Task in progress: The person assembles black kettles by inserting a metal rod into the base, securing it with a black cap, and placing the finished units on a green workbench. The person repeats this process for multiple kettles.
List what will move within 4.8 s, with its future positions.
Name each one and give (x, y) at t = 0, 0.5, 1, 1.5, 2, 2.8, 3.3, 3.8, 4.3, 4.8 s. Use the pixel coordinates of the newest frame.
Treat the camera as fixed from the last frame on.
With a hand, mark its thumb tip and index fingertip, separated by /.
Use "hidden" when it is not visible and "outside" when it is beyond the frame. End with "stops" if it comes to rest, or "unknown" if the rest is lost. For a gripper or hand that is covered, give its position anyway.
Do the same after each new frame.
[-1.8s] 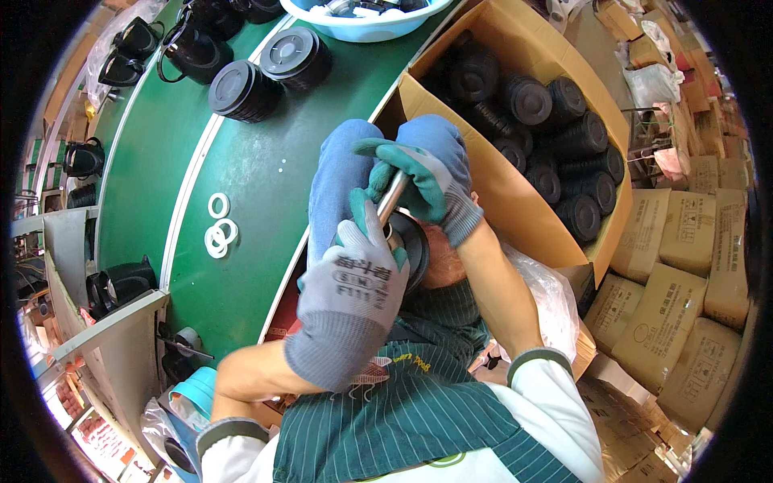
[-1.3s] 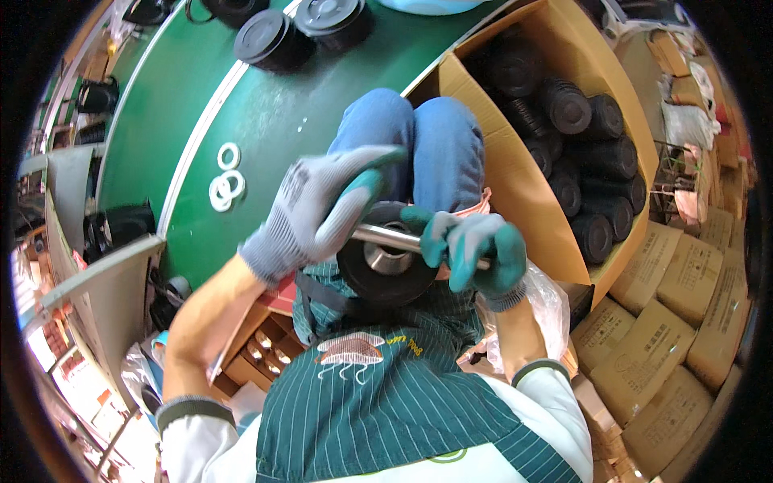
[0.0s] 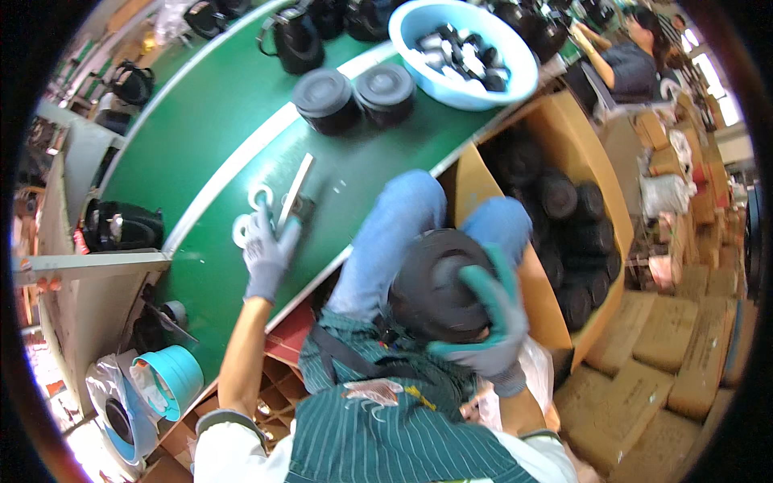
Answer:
black kettle: (442, 287) (291, 203) (251, 58) (256, 54) stops
black kettle: (127, 227) (127, 227) (127, 227) (122, 228) (213, 172) (378, 220) (314, 241) (305, 156) (272, 207) (256, 258)
left hand: (294, 228)/(263, 200) (253, 261)/(227, 217) (240, 55)/(226, 39) (142, 219)/(119, 208) (192, 225)/(191, 193) (288, 203)/(290, 176) (312, 198)/(320, 188) (362, 197)/(366, 188) (280, 200)/(303, 192) (250, 254)/(281, 239)
right hand: (431, 346)/(470, 267) (379, 167)/(339, 173) (393, 172)/(340, 185) (390, 177)/(342, 186) (296, 236)/(270, 155) (432, 273)/(446, 218) (362, 338)/(365, 282) (530, 357)/(551, 339) (511, 259)/(538, 235) (364, 120)/(375, 75)

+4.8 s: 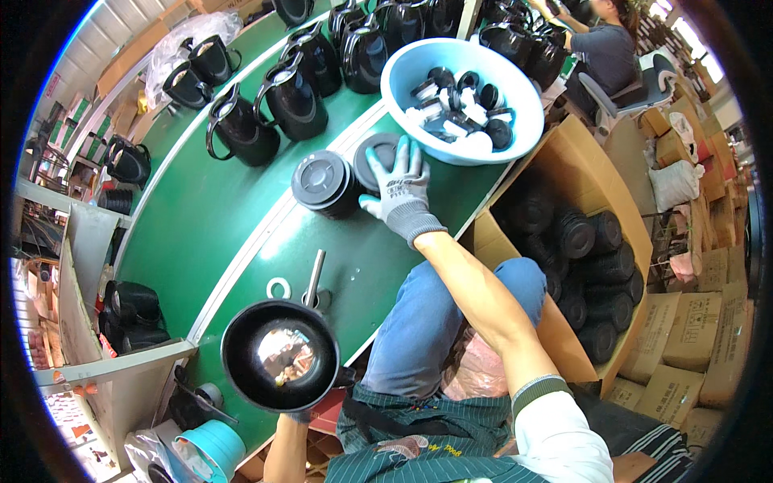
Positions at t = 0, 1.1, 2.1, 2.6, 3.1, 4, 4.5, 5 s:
black kettle: (283, 356) (392, 420) (428, 416) (446, 378) (452, 376) (457, 303) (440, 310) (467, 387)
round black base cap: (380, 159) (429, 420) (486, 379) hidden hidden (473, 282) (441, 296) (461, 354)
left hand: (276, 351)/(303, 331) (382, 415)/(403, 378) (355, 377)/(368, 363) (362, 322)/(366, 303) (370, 310)/(374, 291) (445, 288)/(449, 273) (449, 292)/(451, 278) (442, 307)/(443, 291)
right hand: (367, 198)/(371, 147) (448, 452)/(437, 447) (496, 350)/(473, 324) (467, 354)/(520, 324) (485, 359)/(486, 308) unknown

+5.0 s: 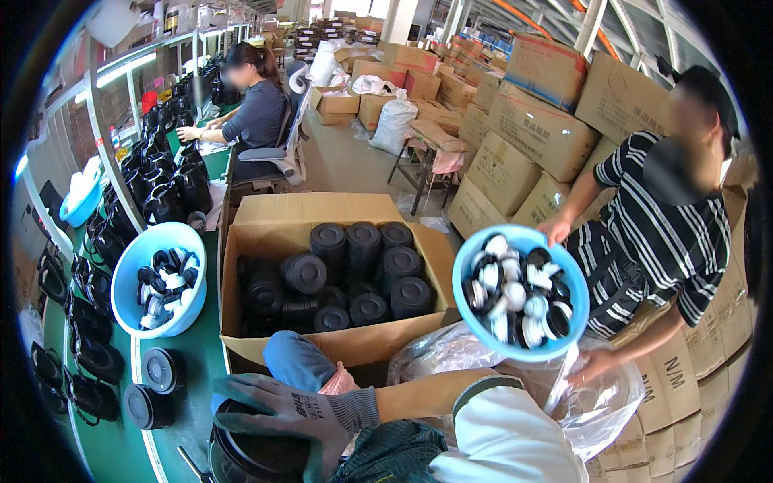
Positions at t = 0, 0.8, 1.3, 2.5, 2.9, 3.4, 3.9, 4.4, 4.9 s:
metal T-handle socket wrench: (192, 466) (192, 466) (192, 466) (192, 466) (199, 474) (249, 439) (252, 429) (213, 435) (229, 455)
black kettle: (257, 453) (279, 421) (292, 442) (327, 398) (312, 451) (321, 464) stops
round black base cap: (256, 437) (306, 385) (321, 395) hidden (298, 445) (312, 457) stops
left hand: (255, 418)/(251, 409) (258, 450)/(256, 439) (257, 476)/(258, 463) (320, 482)/(294, 458) (221, 478)/outside (290, 469)/(259, 435) (285, 455)/(259, 430) (228, 420)/(234, 399) (287, 388)/(305, 382)
right hand: (316, 482)/(225, 413) (328, 416)/(286, 361) (335, 413)/(300, 372) (301, 334)/(283, 354) (291, 413)/(291, 434) (282, 379)/(254, 391) (273, 377)/(288, 406) (350, 468)/(336, 463) outside

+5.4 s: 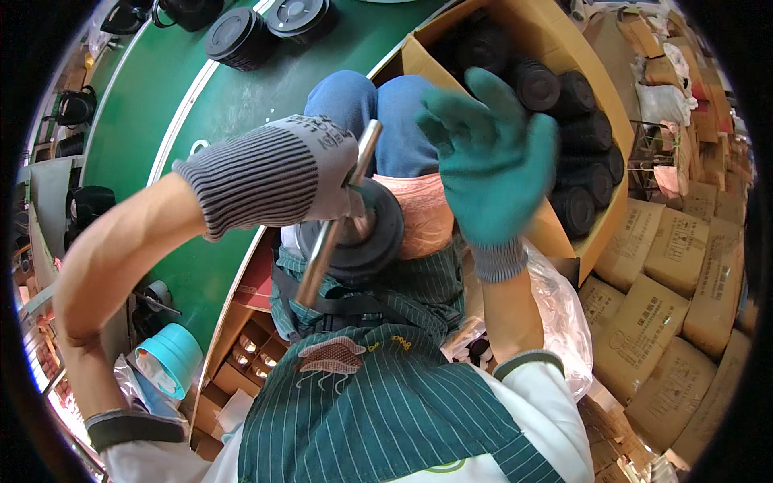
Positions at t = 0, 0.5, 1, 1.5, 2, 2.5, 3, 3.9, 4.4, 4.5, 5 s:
metal T-handle socket wrench: (342, 217) (380, 163) (360, 216) (242, 105) (216, 117) stops
black kettle: (360, 235) (360, 235) (360, 235) (362, 226) (342, 129) (169, 55) (184, 32) stops
black kettle: (92, 203) (92, 203) (92, 203) (92, 203) (92, 203) (92, 203) (81, 200) (171, 197) (238, 177) (235, 180) (253, 199)
left hand: (352, 203)/(316, 192) (392, 223)/(349, 158) (333, 256)/(378, 183) (258, 132)/(236, 107) (265, 237)/(234, 203) (166, 71)/(149, 55) (104, 160)/(76, 174) (127, 256)/(112, 224) (198, 192)/(191, 166) (207, 188)/(206, 165) (231, 208)/(240, 189)
right hand: (546, 130)/(478, 79) (387, 78)/(397, 110) (460, 173)/(440, 219) (363, 279)/(374, 194) (438, 97)/(393, 87) (343, 83)/(297, 106) (344, 96)/(304, 114) (218, 214)/(169, 177) (256, 194)/(276, 124) (250, 194)/(257, 138) (233, 65)/(225, 19)

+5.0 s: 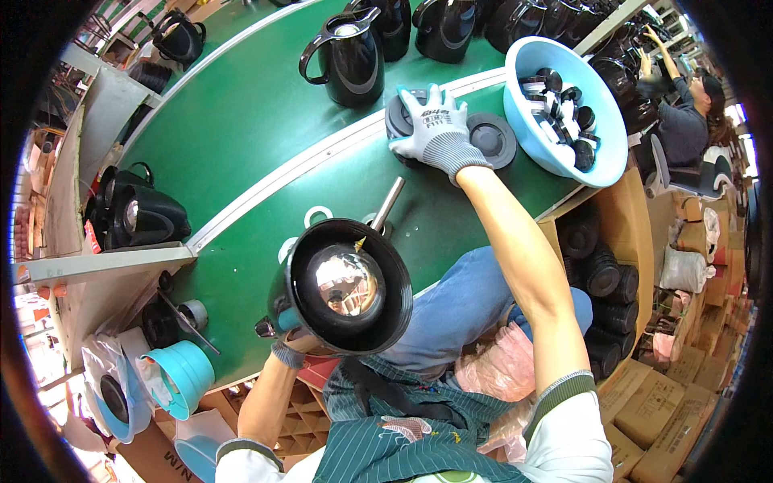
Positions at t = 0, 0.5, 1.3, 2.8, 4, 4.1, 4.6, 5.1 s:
metal T-handle socket wrench: (384, 210) (384, 210) (384, 210) (384, 210) (397, 219) (454, 257) (528, 371) (529, 388)
black kettle: (343, 287) (365, 302) (388, 322) (493, 341) (471, 362) (471, 362) (459, 369) (459, 369)
round black base cap: (408, 115) (430, 312) (491, 370) (554, 342) (484, 349) (480, 356) (467, 366) (467, 366)
left hand: (329, 297)/(340, 277) (357, 314)/(372, 285) (334, 322)/(336, 296) (487, 403)/(539, 358) (388, 231)/(372, 198) (435, 276)/(425, 229) (492, 392)/(503, 338) (502, 406)/(517, 349)
right hand: (393, 149)/(405, 87) (417, 397)/(417, 289) (474, 418)/(532, 357) (543, 344)/(544, 317) (543, 372)/(545, 331) (532, 394)/(557, 342) (561, 313)/(538, 284) (550, 339)/(532, 321)

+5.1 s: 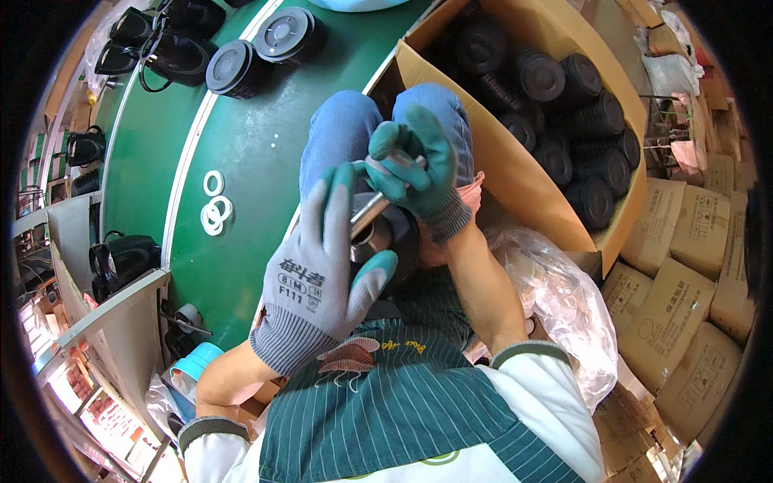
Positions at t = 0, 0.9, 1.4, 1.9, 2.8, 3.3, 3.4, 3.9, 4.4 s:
metal T-handle socket wrench: (372, 213) (353, 222) (330, 273) (364, 145) (281, 135) (258, 179) stops
black kettle: (389, 248) (389, 248) (389, 248) (389, 248) (374, 239) (362, 209) (355, 170) (134, 138) (142, 78)
round black base cap: (393, 235) (393, 235) (393, 235) (386, 230) (374, 219) hidden hidden hidden hidden
left hand: (379, 256)/(337, 173) (448, 158)/(475, 158) (369, 225)/(331, 196) (407, 226)/(362, 195) (291, 165)/(267, 138) (265, 203)/(228, 177) (275, 281)/(240, 246) (139, 147)/(122, 146) (150, 104)/(129, 97)
right hand: (418, 145)/(383, 139) (324, 360)/(338, 327) (474, 213)/(319, 207) (406, 104)/(376, 115) (383, 285)/(389, 204) (378, 285)/(425, 163) (436, 164)/(411, 116) (318, 135)/(289, 169) (370, 150)/(332, 183)

